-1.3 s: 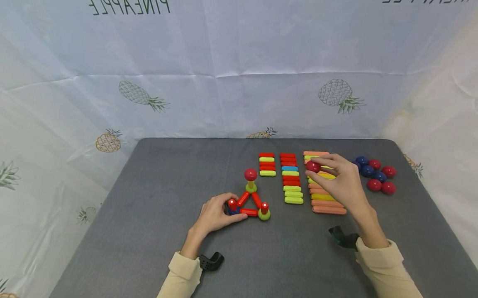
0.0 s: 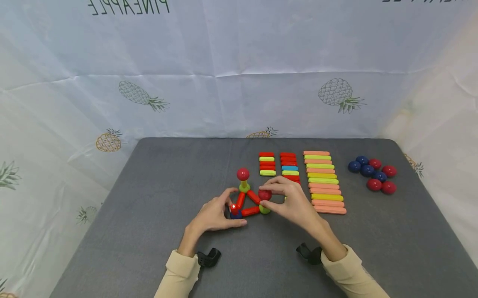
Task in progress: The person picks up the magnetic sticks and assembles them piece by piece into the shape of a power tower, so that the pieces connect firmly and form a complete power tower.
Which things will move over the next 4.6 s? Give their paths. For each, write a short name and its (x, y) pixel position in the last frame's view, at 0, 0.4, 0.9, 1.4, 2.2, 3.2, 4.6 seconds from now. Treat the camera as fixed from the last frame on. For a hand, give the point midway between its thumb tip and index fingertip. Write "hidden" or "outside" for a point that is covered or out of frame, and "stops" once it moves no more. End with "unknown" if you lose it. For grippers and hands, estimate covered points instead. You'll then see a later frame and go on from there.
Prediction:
red magnetic ball: (265, 195) (266, 194) (266, 193) (264, 190) (244, 175) stops
red magnetic ball: (374, 185) (374, 185) (373, 184) (372, 184) (354, 176) (262, 198) (261, 199)
left hand: (242, 208) (237, 204) (239, 207) (240, 206) (236, 214) (237, 213) (234, 216)
right hand: (261, 199) (271, 199) (346, 171) (368, 182) (353, 176) (257, 203) (321, 216)

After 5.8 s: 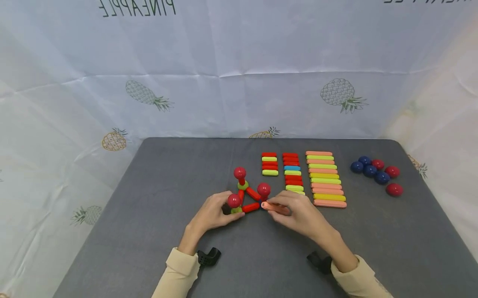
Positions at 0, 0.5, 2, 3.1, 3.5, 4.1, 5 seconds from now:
triangular magnetic tower frame: (247, 199) (246, 197) (247, 199) (246, 198) (245, 200) (244, 200) (238, 194)
red magnetic ball: (240, 173) (240, 173) (240, 173) (238, 173) (235, 175) (226, 181) (224, 195)
red magnetic ball: (264, 190) (264, 190) (264, 190) (266, 189) (265, 185) (260, 178) (231, 165)
long pink magnetic stick: (276, 208) (254, 206) (252, 204) (250, 200) (251, 199) (252, 197) (241, 182)
long pink magnetic stick: (330, 204) (330, 204) (330, 204) (330, 204) (330, 204) (330, 204) (322, 198)
left hand: (240, 214) (241, 212) (240, 214) (240, 213) (241, 218) (230, 195) (233, 207)
right hand: (269, 213) (251, 212) (268, 210) (254, 204) (258, 198) (294, 192) (320, 210)

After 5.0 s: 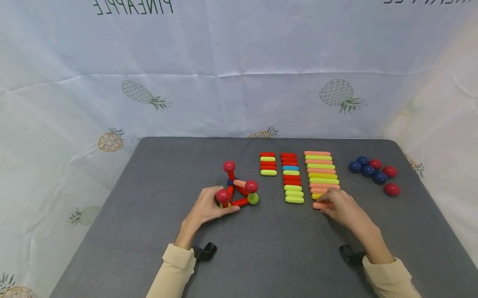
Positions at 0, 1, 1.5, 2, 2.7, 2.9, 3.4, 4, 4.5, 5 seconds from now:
red magnetic ball: (223, 196) (224, 198) (223, 198) (222, 198) (224, 200) (226, 201) (229, 203) (235, 205) (242, 205) (241, 192)
red magnetic ball: (229, 166) (228, 168) (228, 168) (228, 168) (228, 168) (228, 169) (223, 176) (224, 183) (223, 190) (216, 184)
long pink magnetic stick: (240, 183) (240, 184) (240, 184) (240, 184) (240, 184) (240, 184) (239, 186) (241, 187) (238, 188) (229, 180)
long pink magnetic stick: (321, 205) (246, 203) (236, 203) (232, 201) (234, 200) (236, 200) (237, 202) (243, 203) (248, 196) (241, 183)
left hand: (231, 208) (229, 210) (228, 209) (229, 209) (231, 210) (233, 211) (227, 216) (229, 194) (228, 201) (223, 195)
right hand: (318, 210) (244, 210) (235, 209) (232, 205) (232, 204) (234, 204) (236, 204) (241, 204) (266, 195) (317, 189)

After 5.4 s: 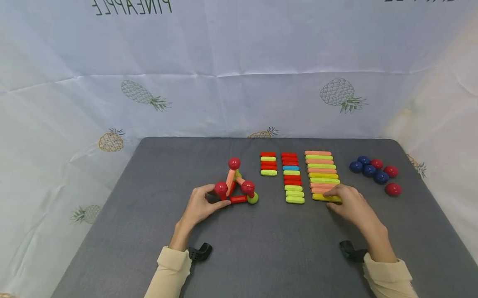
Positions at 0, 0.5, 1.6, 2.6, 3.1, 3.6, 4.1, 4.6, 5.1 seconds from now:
red magnetic ball: (248, 188) (250, 187) (256, 187) (259, 183) stops
red magnetic ball: (221, 189) (223, 191) (231, 198) (231, 199) (231, 198) stops
long yellow magnetic stick: (326, 198) (325, 199) (245, 209) (242, 197) (244, 198) stops
left hand: (226, 201) (228, 204) (234, 211) stops
right hand: (328, 204) (326, 205) (248, 212) (242, 202) (247, 202) (262, 186) (269, 173) (266, 177) (263, 178)

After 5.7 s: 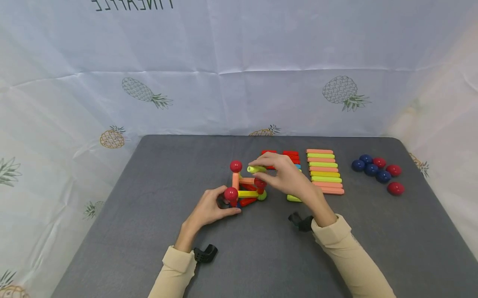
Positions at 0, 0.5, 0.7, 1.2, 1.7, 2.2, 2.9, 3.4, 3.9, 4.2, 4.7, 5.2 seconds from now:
triangular magnetic tower frame: (244, 190) (242, 192) (241, 192) (240, 191) (242, 192) (241, 196) (236, 199) (237, 199) (236, 199) stops
red magnetic ball: (259, 183) hidden hidden hidden hidden (256, 179) (240, 171) (240, 172) stops
red magnetic ball: (231, 194) (231, 194) (231, 194) (231, 194) (231, 197) (237, 204) (251, 200) (251, 200) (251, 199) (251, 200) hidden hidden
long pink magnetic stick: (235, 180) (235, 180) (235, 180) (235, 180) (235, 180) (231, 192) (235, 202) (236, 203) stops
long pink magnetic stick: (247, 180) (247, 180) (247, 180) (247, 180) (247, 180) (241, 185) (232, 186) stops
long yellow magnetic stick: (248, 194) (248, 194) (248, 194) (248, 194) (248, 194) (251, 198) (236, 193) (236, 193) (235, 194) (235, 194) hidden hidden
short lime magnetic stick: (256, 169) (247, 187) (245, 190) (241, 191) (245, 190) (247, 192) (244, 185) stops
short red magnetic stick: (268, 166) (268, 166) (268, 166) (268, 166) (268, 166) (268, 166) (268, 166) (266, 168) (266, 176) (260, 169) (231, 197) (229, 202)
left hand: (236, 207) (236, 207) (236, 207) (237, 207) (237, 210) (226, 200) (231, 205) (232, 206) (233, 206) (229, 204) (225, 203) (225, 203)
right hand: (252, 174) (243, 192) (242, 195) (239, 193) (246, 190) (252, 186) (263, 174) (266, 173) (264, 177) (255, 170) (228, 197) (227, 204)

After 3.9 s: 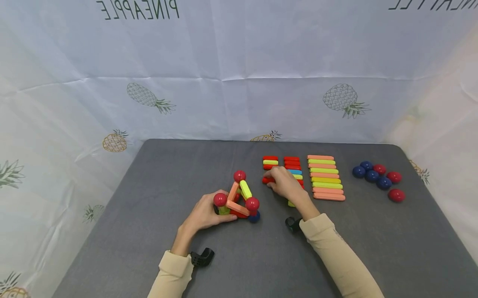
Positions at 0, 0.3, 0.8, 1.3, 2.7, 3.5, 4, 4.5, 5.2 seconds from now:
red magnetic ball: (240, 176) (239, 177) (239, 177) (239, 177) (239, 177) (226, 186) (223, 189) (219, 203) (222, 205)
red magnetic ball: (252, 204) (253, 204) hidden hidden hidden hidden hidden (241, 179) (239, 177)
long pink magnetic stick: (238, 208) (240, 210) (240, 210) (240, 210) (240, 210) (249, 210) (250, 208) hidden hidden
long pink magnetic stick: (233, 191) (233, 190) (233, 190) (233, 190) (233, 190) (229, 200) (229, 203) (236, 211) (240, 210)
short lime magnetic stick: (246, 190) (245, 190) (245, 190) (245, 190) (245, 190) (242, 192) (238, 192) (231, 194) (231, 193)
short red magnetic stick: (268, 180) (263, 172) (236, 199) (233, 204) (239, 204) (246, 207) (246, 205) (247, 196) (246, 194)
short red magnetic stick: (268, 166) (268, 166) (268, 166) (268, 166) (268, 166) (268, 166) (268, 166) (268, 166) (268, 180)
left hand: (234, 210) (230, 208) (226, 207) (226, 207) (227, 209) (219, 213) (230, 209) (230, 212) (233, 213)
right hand: (265, 182) (256, 174) (230, 201) (229, 207) (244, 208) (249, 200) (248, 194) (264, 172) (267, 178)

